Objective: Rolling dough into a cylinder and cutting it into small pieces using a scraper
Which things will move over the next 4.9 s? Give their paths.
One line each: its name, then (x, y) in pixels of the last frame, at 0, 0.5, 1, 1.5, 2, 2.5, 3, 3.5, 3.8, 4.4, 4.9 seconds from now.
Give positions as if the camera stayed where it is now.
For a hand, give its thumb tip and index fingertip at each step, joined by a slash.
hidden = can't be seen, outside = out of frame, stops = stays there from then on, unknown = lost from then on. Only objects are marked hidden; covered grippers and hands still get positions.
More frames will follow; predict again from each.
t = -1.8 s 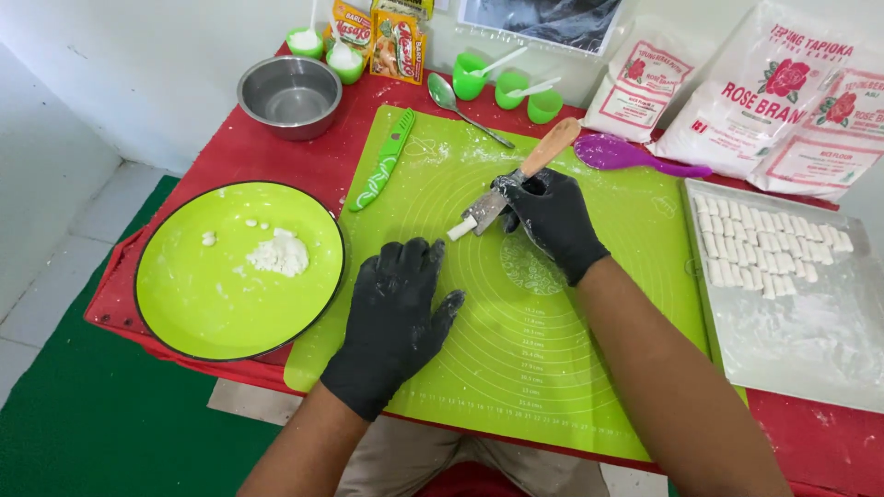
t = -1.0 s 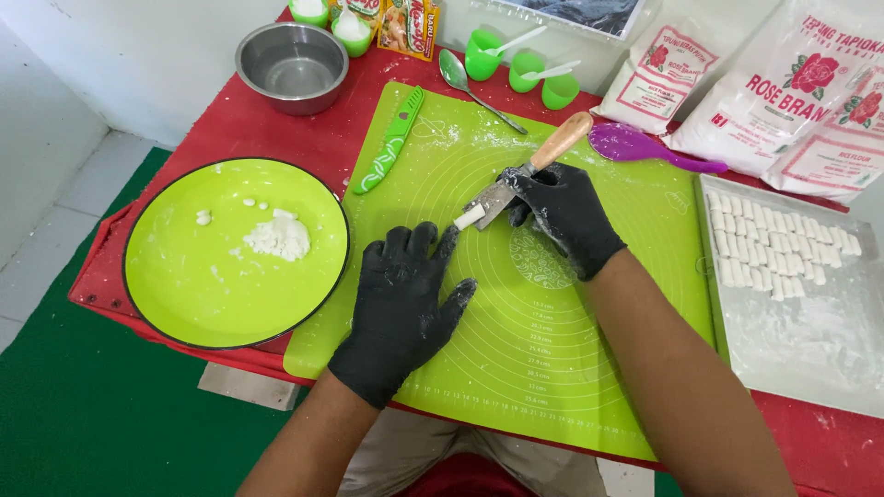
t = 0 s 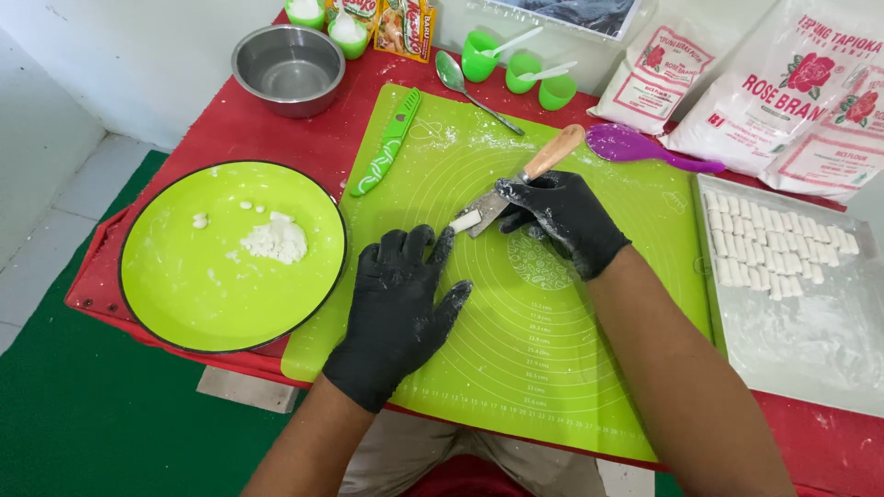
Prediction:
metal scraper with wooden handle: (521, 178) (519, 182) (527, 182) (640, 122) (763, 271) (872, 326) outside outside outside (873, 282) (868, 277)
small white dough cylinder: (464, 221) (466, 220) (474, 211) (555, 119) (678, 224) (830, 239) outside outside outside (877, 261) (873, 259)
left hand: (466, 288)/(451, 236) (464, 287)/(453, 235) (458, 274)/(430, 208) (564, 210)/(563, 188) (699, 263)/(702, 270) (822, 273)/(815, 279) (863, 286)/(857, 283) (706, 181)/(723, 173) (698, 187)/(713, 180) stops
right hand: (498, 186)/(503, 201) (498, 190)/(502, 202) (516, 179)/(515, 192) (630, 122)/(613, 120) (691, 295)/(732, 246) outside outside outside outside/(881, 285) (878, 309)/(872, 279) (875, 309)/(867, 281)

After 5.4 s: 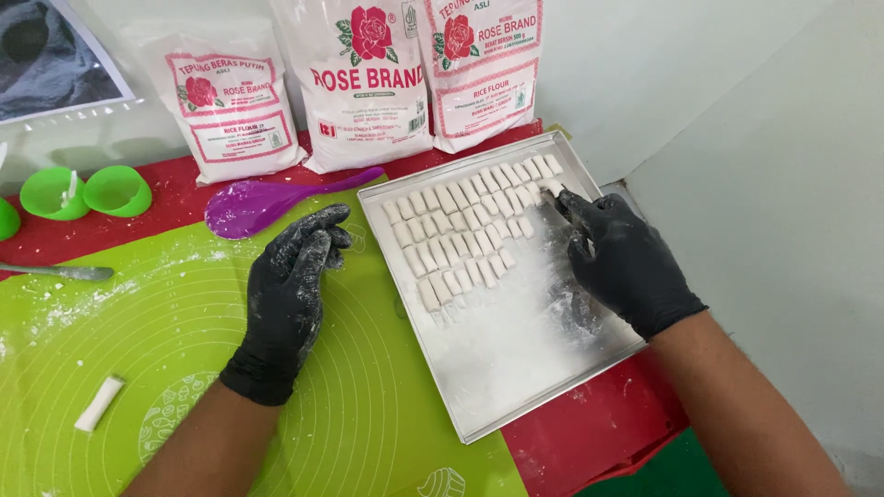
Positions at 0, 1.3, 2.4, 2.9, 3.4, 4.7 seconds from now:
metal scraper with wooden handle: (558, 207) (564, 220) (601, 221) (626, 191) (615, 213) (159, 302)
left hand: (323, 233)/(341, 211) (326, 232)/(345, 211) (324, 236)/(342, 212) (323, 237)/(341, 211) (314, 231)/(331, 201) outside/(42, 459)
right hand: (573, 237)/(561, 202) (574, 247)/(568, 208) (619, 238)/(578, 209) (633, 209)/(614, 172) (625, 232)/(612, 188) (160, 304)/(139, 299)

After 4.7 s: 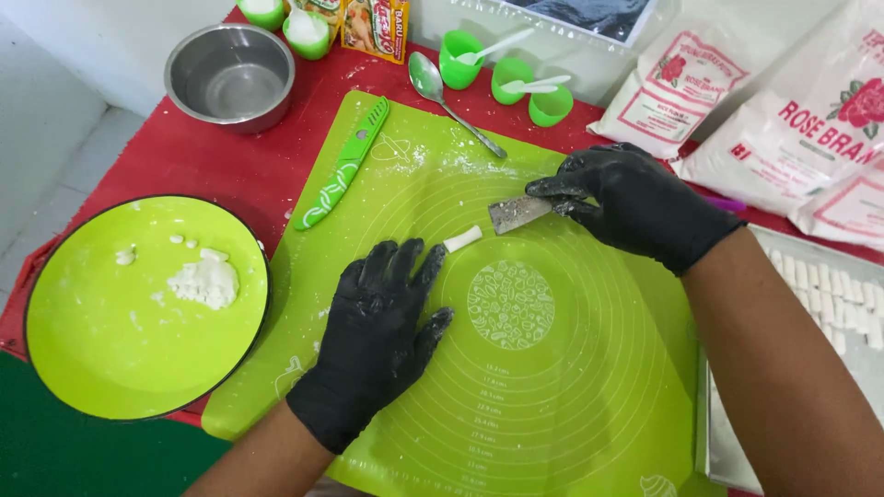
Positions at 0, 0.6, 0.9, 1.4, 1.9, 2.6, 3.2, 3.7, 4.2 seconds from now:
metal scraper with wooden handle: (550, 204) (542, 196) (531, 208) (530, 204) (518, 214) (524, 204) (511, 224) (512, 223) (504, 229)
right hand: (555, 206)/(534, 193) (549, 195)/(526, 179) (541, 209)/(513, 191) (540, 203)/(515, 192) (525, 219)/(500, 200) (531, 202)/(512, 191) (518, 227)/(491, 210) (519, 229)/(492, 211) (504, 234)/(478, 219)

